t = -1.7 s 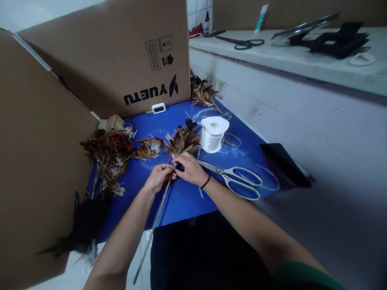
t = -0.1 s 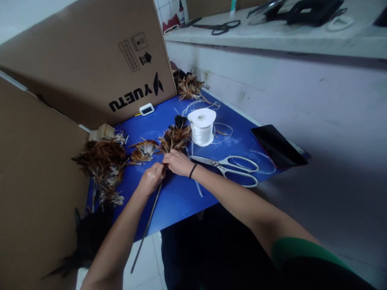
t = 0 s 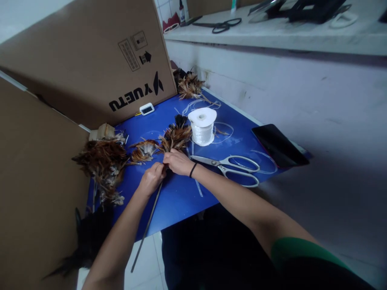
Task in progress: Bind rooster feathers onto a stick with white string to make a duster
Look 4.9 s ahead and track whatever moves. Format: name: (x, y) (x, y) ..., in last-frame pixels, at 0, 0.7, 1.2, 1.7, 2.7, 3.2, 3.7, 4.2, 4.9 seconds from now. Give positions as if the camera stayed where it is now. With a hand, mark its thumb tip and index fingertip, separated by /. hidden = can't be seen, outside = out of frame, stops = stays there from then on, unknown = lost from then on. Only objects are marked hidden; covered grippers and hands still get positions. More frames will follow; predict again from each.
rooster feather duster on a stick: (168, 160) (168, 160) (168, 161) (165, 165) (164, 164) (163, 164) (162, 163) (157, 163) (159, 159)

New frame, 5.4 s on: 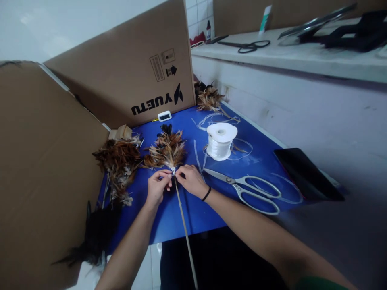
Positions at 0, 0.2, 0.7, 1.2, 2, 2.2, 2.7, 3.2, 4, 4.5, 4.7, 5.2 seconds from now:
left hand: (171, 175)/(169, 178) (171, 174)/(169, 176) (176, 177)/(175, 175) stops

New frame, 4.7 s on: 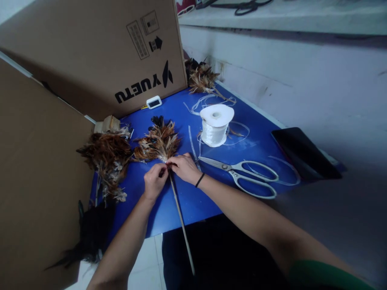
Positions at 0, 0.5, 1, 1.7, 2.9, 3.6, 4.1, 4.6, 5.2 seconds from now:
rooster feather duster on a stick: (166, 162) (167, 162) (168, 163) (168, 164) (167, 163) (167, 163) (167, 164) (167, 164) (152, 166)
left hand: (166, 170)/(168, 169) (166, 169)/(168, 168) (166, 170)/(168, 170) (165, 172)/(168, 171) (168, 172)/(169, 173) (168, 172)/(169, 174) (167, 172)/(169, 175) (164, 171)/(169, 171) (157, 167)/(158, 171)
right hand: (170, 165)/(165, 165) (171, 165)/(168, 165) (172, 166)/(170, 166) (177, 168)/(175, 167) (170, 166)/(167, 167) (171, 165)/(168, 167) (173, 165)/(171, 168) (171, 180)/(167, 170) (246, 178)/(236, 175)

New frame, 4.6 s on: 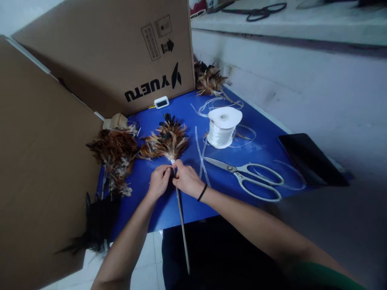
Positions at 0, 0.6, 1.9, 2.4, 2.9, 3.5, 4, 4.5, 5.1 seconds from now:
rooster feather duster on a stick: (173, 162) (160, 162) (168, 166) (177, 166) (179, 166) (180, 165) (181, 166) (181, 166) (172, 158)
large silver scissors: (241, 172) (237, 171) (213, 182) (209, 181) (209, 183) (209, 189) (211, 189) (211, 189) (217, 186)
left hand: (169, 169)/(174, 169) (165, 164)/(165, 168) (167, 172)/(172, 175) (178, 178)/(177, 178) (180, 178)/(176, 179) (178, 174)/(180, 179) (181, 175)/(180, 179) (181, 176)/(178, 182) (173, 174)/(175, 169)
right hand: (176, 178)/(173, 168) (251, 180)/(241, 177) (214, 202)/(211, 175) (209, 197)/(207, 175) (210, 193)/(207, 178) (209, 208)/(206, 194) (209, 211)/(205, 185) (206, 202)/(207, 187) (212, 205)/(214, 178)

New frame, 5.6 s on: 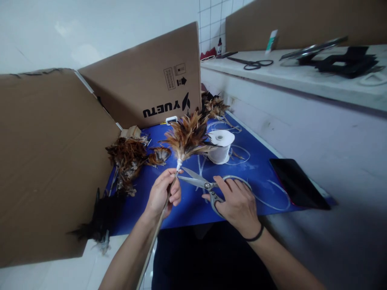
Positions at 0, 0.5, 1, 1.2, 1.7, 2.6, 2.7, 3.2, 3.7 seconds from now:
rooster feather duster on a stick: (179, 165) (180, 165) (181, 165) (183, 164) (186, 163) (179, 157) (172, 153) (148, 138) (158, 133)
large silver scissors: (211, 188) (212, 190) (213, 190) (213, 195) (209, 192) (223, 188) (229, 186) (234, 183) (238, 186)
left hand: (176, 175)/(181, 172) (176, 175)/(181, 173) (177, 176)/(181, 173) (179, 177)/(183, 171) (182, 177)/(184, 173) (177, 168)/(178, 166) (172, 164)/(172, 162) (156, 147)/(155, 145) (163, 142)/(159, 140)
right hand: (208, 193)/(214, 177) (207, 196)/(212, 179) (208, 197)/(213, 180) (209, 201)/(212, 185) (209, 197)/(210, 182) (220, 192)/(222, 181) (232, 191)/(230, 179) (244, 186)/(234, 180) (184, 206)/(181, 205)

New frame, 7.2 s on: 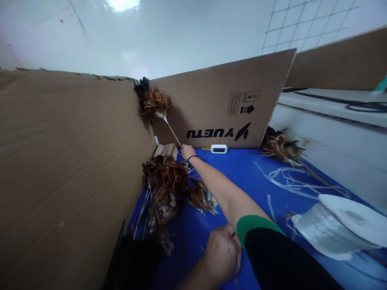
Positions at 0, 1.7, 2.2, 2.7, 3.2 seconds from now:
rooster feather duster on a stick: (165, 119) (151, 154) (152, 169) (156, 168) (156, 168)
right hand: (182, 150)/(181, 149) (139, 191)/(139, 192) (141, 196)/(141, 198) (234, 286)/(224, 282) outside

